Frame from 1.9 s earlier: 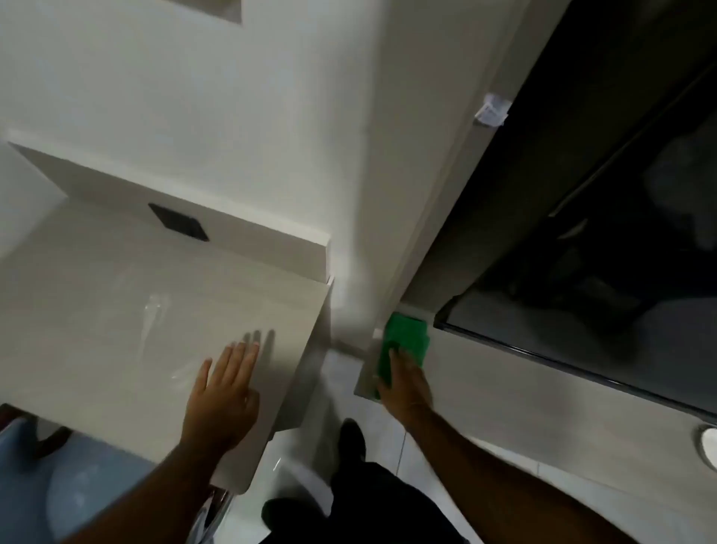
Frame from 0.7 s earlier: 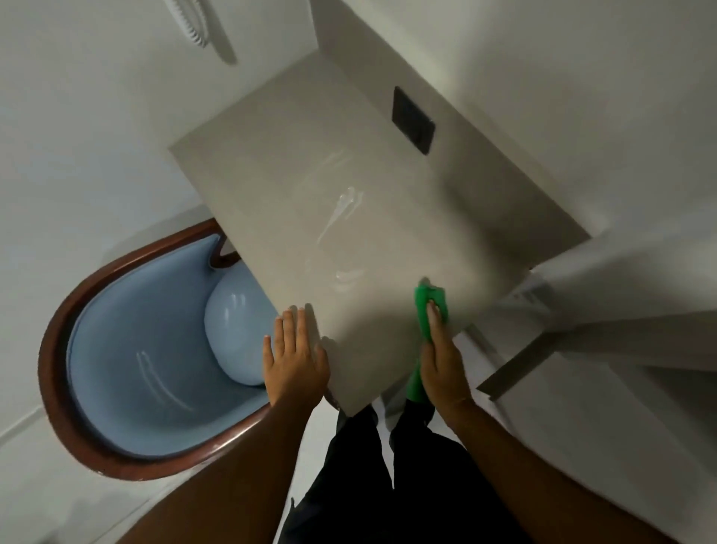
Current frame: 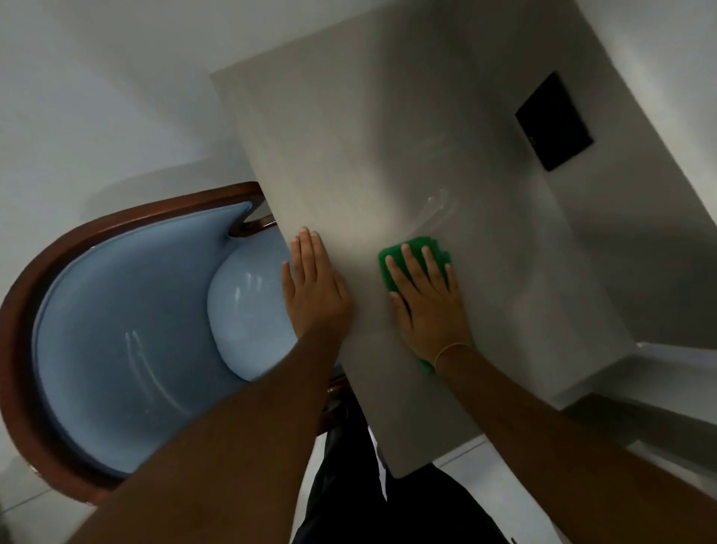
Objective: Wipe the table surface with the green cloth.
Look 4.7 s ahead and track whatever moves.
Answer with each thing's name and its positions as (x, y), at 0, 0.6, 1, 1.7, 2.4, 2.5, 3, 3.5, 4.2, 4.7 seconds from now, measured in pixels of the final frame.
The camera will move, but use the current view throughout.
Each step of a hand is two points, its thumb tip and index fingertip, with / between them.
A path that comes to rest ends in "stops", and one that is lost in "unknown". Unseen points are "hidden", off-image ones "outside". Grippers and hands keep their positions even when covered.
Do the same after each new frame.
green cloth: (421, 289) (415, 141) (393, 308) (330, 137) (434, 235) (437, 225) (397, 41) (292, 126) (436, 147) (548, 255)
left hand: (328, 272)/(307, 237) (329, 259)/(308, 227) (324, 258)/(302, 228) (326, 260)/(297, 228) (325, 259)/(298, 229) (325, 259)/(298, 229) (327, 258)/(300, 228) (328, 255)/(299, 227) (326, 253)/(301, 222) (330, 253)/(304, 224)
right hand: (398, 293)/(397, 257) (393, 138)/(398, 108) (360, 339)/(352, 299) (313, 149)/(302, 120) (411, 257)/(415, 218) (419, 246)/(417, 208) (365, 39)/(386, 8) (270, 144)/(260, 107) (409, 160)/(421, 121) (517, 261)/(536, 223)

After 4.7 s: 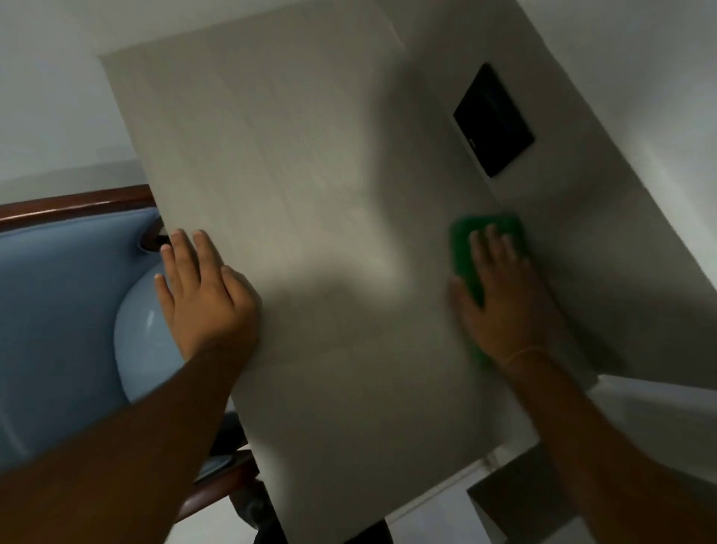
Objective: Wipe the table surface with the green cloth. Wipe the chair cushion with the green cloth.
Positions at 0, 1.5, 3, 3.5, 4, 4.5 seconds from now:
green cloth: (491, 275) outside (143, 464) (90, 485) (56, 473) (186, 408)
left hand: (222, 269)/(190, 232) outside outside outside outside outside
right hand: (456, 282)/(477, 238) outside (86, 450)/(129, 421) (34, 451)/(88, 430) (12, 466)/(55, 420) (174, 381)/(177, 392)

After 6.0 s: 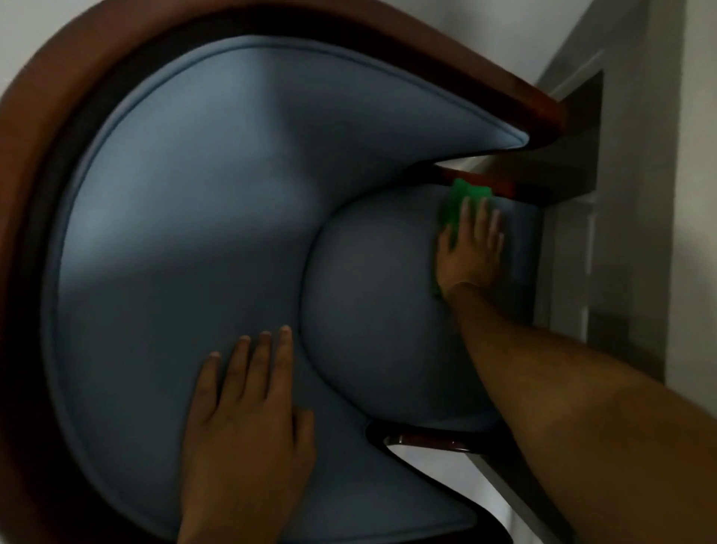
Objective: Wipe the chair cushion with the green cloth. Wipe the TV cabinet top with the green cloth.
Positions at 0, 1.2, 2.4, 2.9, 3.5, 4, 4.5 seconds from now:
green cloth: (462, 224) (425, 285) (397, 315) (513, 432) hidden outside outside
left hand: (291, 414)/(274, 339) (296, 413)/(279, 343) (299, 422)/(285, 357) (427, 487)/(443, 347) unknown
right hand: (448, 232)/(469, 207) (403, 301)/(421, 262) (390, 329)/(394, 299) (598, 381)/(536, 353) unknown

